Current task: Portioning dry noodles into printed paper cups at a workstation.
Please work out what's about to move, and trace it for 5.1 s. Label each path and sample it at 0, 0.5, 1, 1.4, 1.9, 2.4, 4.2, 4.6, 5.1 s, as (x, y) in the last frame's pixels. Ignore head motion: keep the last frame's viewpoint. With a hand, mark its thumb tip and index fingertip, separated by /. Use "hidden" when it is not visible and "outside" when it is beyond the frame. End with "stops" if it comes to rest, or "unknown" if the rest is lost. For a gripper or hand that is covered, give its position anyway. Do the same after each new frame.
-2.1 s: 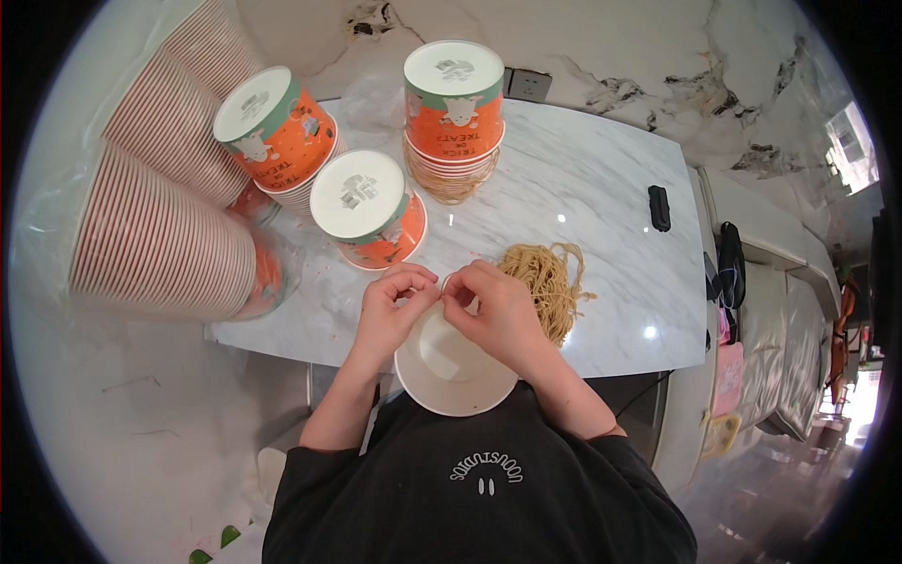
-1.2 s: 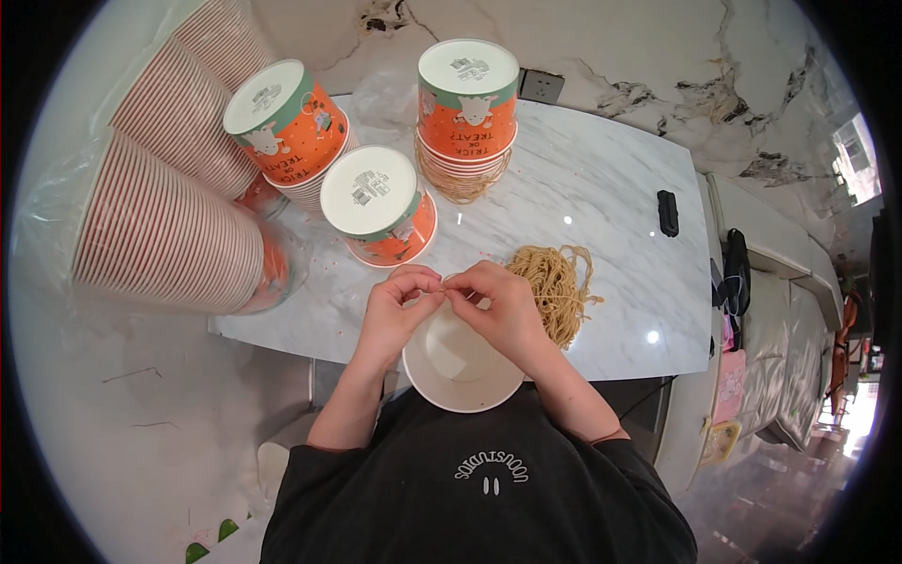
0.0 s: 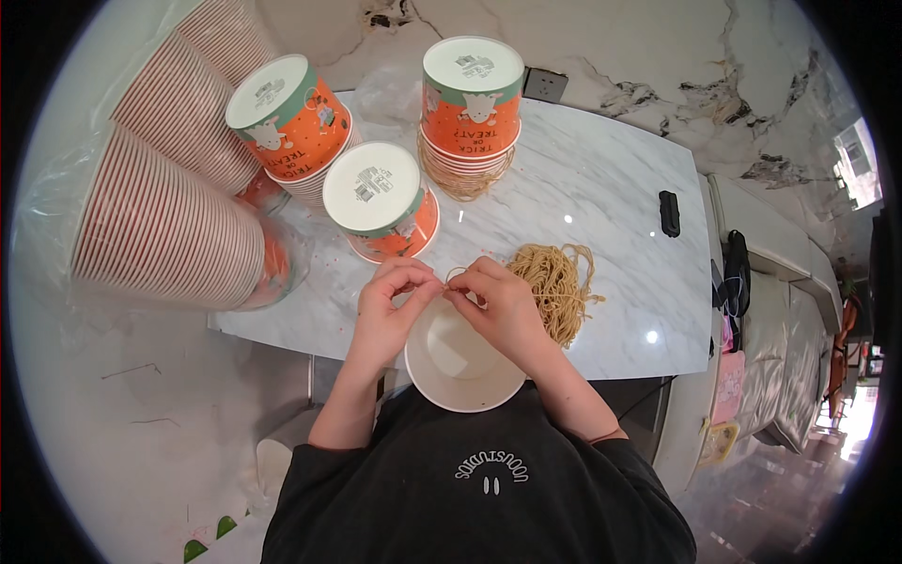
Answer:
orange printed paper cup: (465, 355) (462, 355) (462, 352) (465, 354) (465, 353) (464, 352) (461, 287) stops
piece of tan twine: (448, 282) (447, 281) (450, 285) (447, 279) (446, 275) (446, 277) (548, 239) (541, 320) (523, 315)
left hand: (432, 288)/(434, 281) (434, 287)/(436, 271) (440, 290)/(439, 281) (435, 289)/(434, 272) (430, 285)/(429, 272) (422, 271)/(423, 248) (506, 336)/(524, 332) (522, 344)/(532, 319) (511, 316)/(509, 317)
right hand: (451, 298)/(453, 289) (453, 297)/(451, 286) (458, 300)/(458, 291) (457, 298)/(460, 289) (458, 297)/(461, 288) (456, 294)/(459, 284) (583, 254)/(563, 247) (571, 283)/(562, 274) (533, 307)/(532, 274)

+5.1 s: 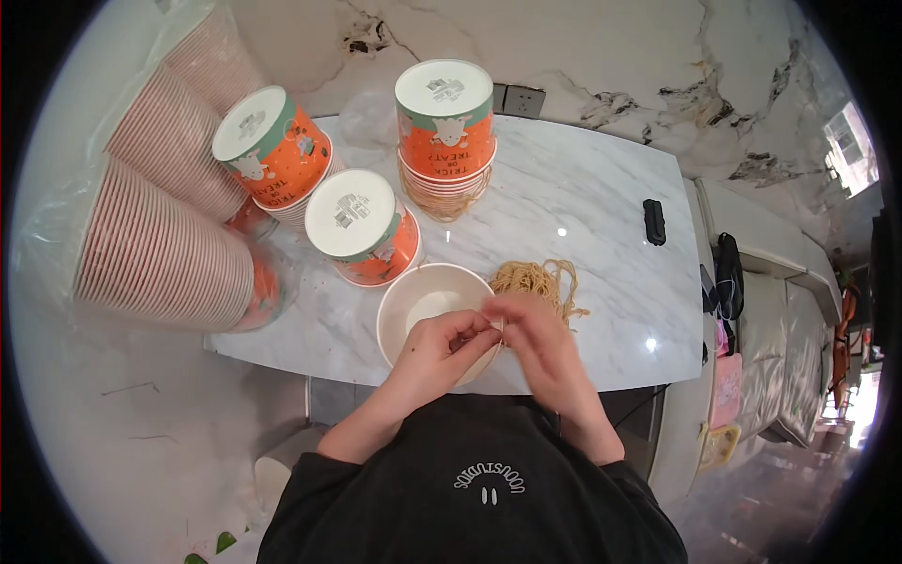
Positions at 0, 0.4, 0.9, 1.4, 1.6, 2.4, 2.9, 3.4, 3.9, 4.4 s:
orange printed paper cup: (431, 303) (431, 303) (431, 303) (435, 300) (443, 308) (441, 308) (440, 334) (451, 333) (448, 340) (439, 344)
piece of tan twine: (502, 333) (479, 341) (482, 342) (493, 331) (484, 316) (467, 319) (464, 336) (483, 305) (477, 312) (465, 310)
left hand: (490, 334)/(490, 335) (470, 339)/(474, 343) (460, 353)/(461, 339) (448, 359)/(458, 329) (451, 340)/(450, 305) (448, 330)/(462, 311) (452, 338)/(462, 328) (457, 336)/(454, 328) (475, 326)/(470, 318) (461, 317)/(459, 307)
right hand: (510, 325)/(508, 293) (487, 348)/(484, 334) (493, 344)/(493, 336) (501, 335)/(503, 327) (485, 331)/(486, 321) (478, 328)/(486, 320) (475, 343)/(476, 328) (505, 321)/(498, 305) (488, 330)/(486, 307) (472, 319)/(473, 309)

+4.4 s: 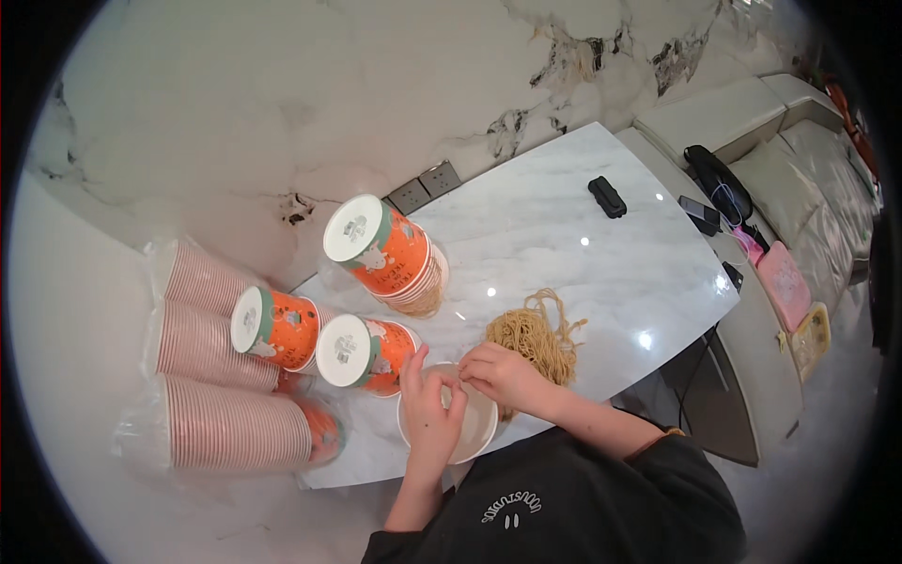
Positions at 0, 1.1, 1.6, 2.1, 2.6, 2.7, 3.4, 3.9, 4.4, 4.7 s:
orange printed paper cup: (448, 413) (472, 424) (474, 428) (475, 425) (479, 432) (480, 433) (472, 430) stops
piece of tan twine: (458, 378) (460, 378) (461, 376) (460, 372) (456, 379) (455, 378) (445, 381) (450, 377) (446, 423) (449, 424)
left hand: (457, 385)/(450, 378) (446, 400)/(426, 357) (462, 379)/(451, 362) (457, 379)/(453, 371) (446, 388)/(447, 382) (443, 388)/(444, 380) (443, 402)/(435, 386) (445, 386)/(439, 378) (445, 380)/(436, 371) (446, 383)/(439, 368)
right hand: (469, 382)/(464, 375) (471, 376)/(466, 372) (475, 386)/(469, 378) (469, 374)/(470, 365) (462, 374)/(464, 363) (459, 371)/(463, 357) (450, 382)/(455, 376) (458, 370)/(450, 364) (455, 373)/(436, 349) (458, 382)/(436, 357)

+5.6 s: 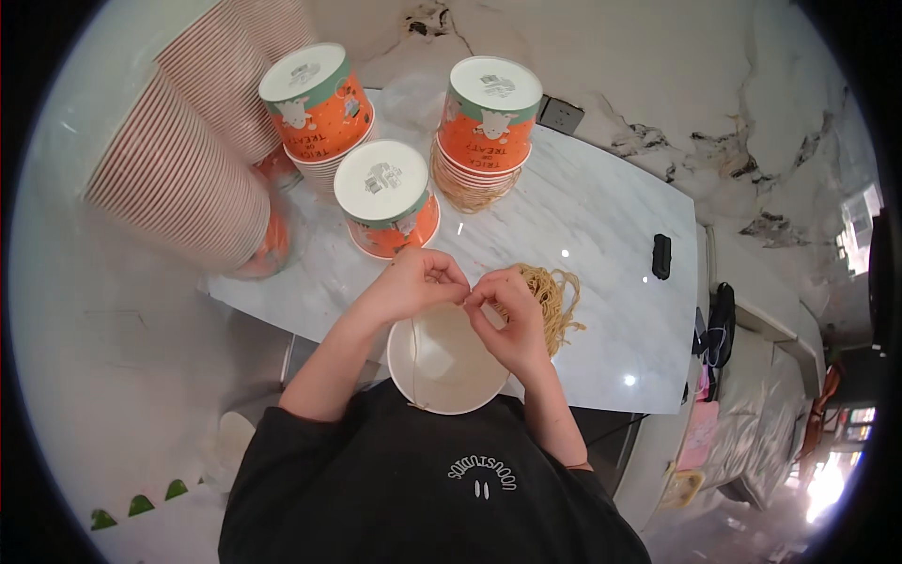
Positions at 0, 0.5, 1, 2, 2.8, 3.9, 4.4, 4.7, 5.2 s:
piece of tan twine: (416, 345) (413, 349) (415, 358) (422, 373) (422, 372) (421, 363) (416, 359) (413, 356) (413, 351)
left hand: (461, 292)/(462, 291) (460, 290)/(461, 289) (465, 289)/(465, 281) (471, 294)/(470, 285) (461, 309)/(463, 301) (458, 308)/(454, 299) (455, 295)/(453, 292) (446, 294)/(444, 294) (443, 286)/(443, 285)
right hand: (471, 308)/(476, 300) (467, 308)/(474, 298) (471, 308)/(477, 298) (486, 292)/(491, 282) (483, 300)/(478, 297) (475, 304)/(475, 299) (463, 311)/(465, 293) (462, 303)/(466, 289) (464, 298)/(468, 295)

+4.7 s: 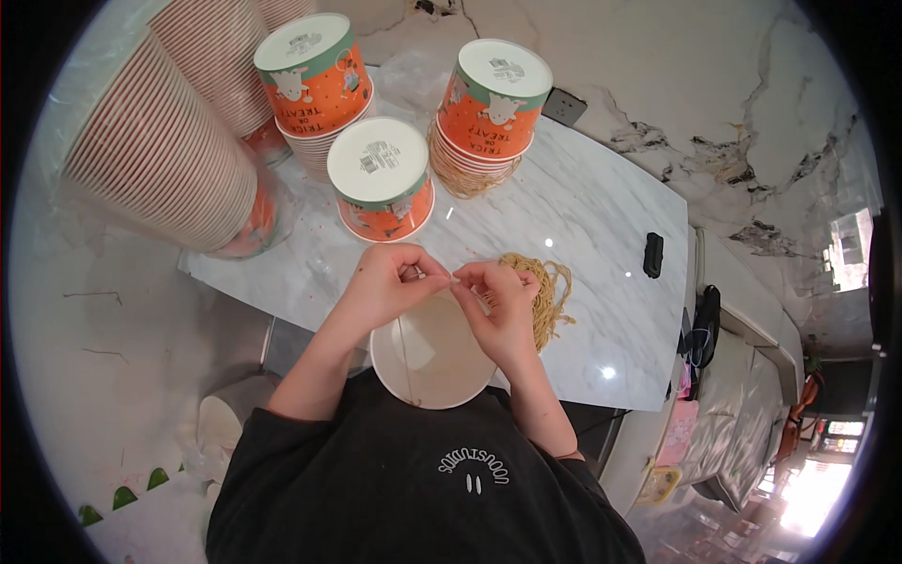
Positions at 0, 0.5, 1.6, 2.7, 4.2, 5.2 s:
orange printed paper cup: (433, 350) (434, 348) (435, 360) (501, 53) (502, 93) (502, 93)
orange printed paper cup: (381, 178) (381, 178) (381, 178) (381, 178) (318, 196) (452, 257)
piece of tan twine: (403, 345) (404, 340) (434, 348) hidden hidden hidden
left hand: (440, 282)/(437, 282) (437, 274)/(437, 273) (429, 316)/(449, 334) (472, 190)/(485, 162) (216, 279)/(244, 211) (408, 323)/(449, 336)
right hand: (456, 292)/(462, 278) (458, 287)/(463, 284) (449, 317)/(450, 304) (543, 107)/(546, 108) (388, 276)/(435, 208) (601, 303)/(597, 294)

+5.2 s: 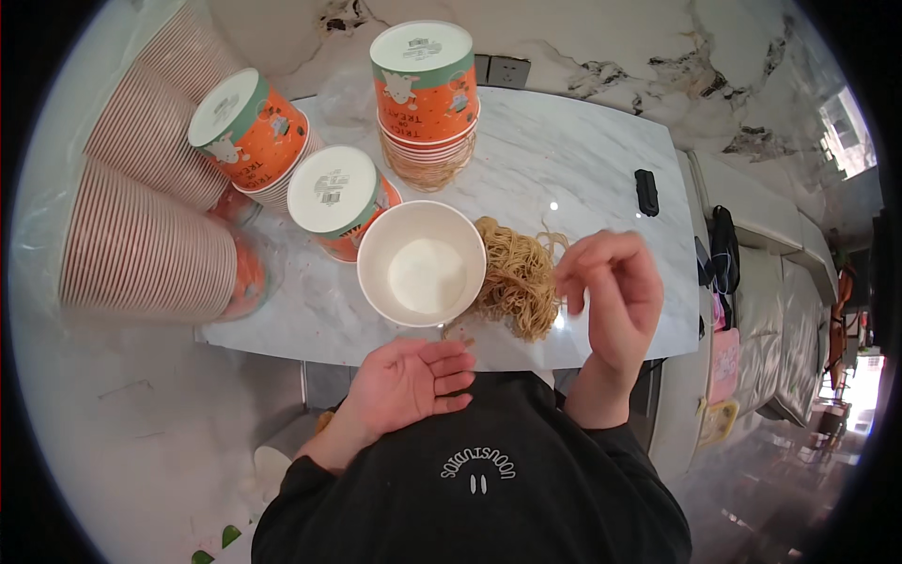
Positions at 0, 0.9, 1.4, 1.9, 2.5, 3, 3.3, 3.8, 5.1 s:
orange printed paper cup: (421, 264) (421, 264) (421, 264) (420, 262) (399, 285) (399, 298) (399, 313) (404, 317) (413, 351)
piece of tan twine: (548, 247) (473, 345) (472, 330) (507, 276) (440, 288) (441, 292) (440, 295) (445, 287) (443, 264)
left hand: (405, 335)/(447, 337) (461, 346)/(470, 354) (466, 316)/(465, 345) (484, 307)/(460, 248) (425, 350)/(427, 273) (431, 324)/(433, 277) (433, 305)/(436, 289) (426, 299)/(425, 299) (443, 286)/(437, 284)
right hand: (577, 269)/(568, 261) (491, 341)/(459, 306) (477, 337)/(474, 326) (511, 270)/(511, 262) (453, 296)/(449, 285) (454, 299)/(454, 289) (454, 304)/(453, 293) (480, 288)/(474, 277) (466, 285)/(452, 263)

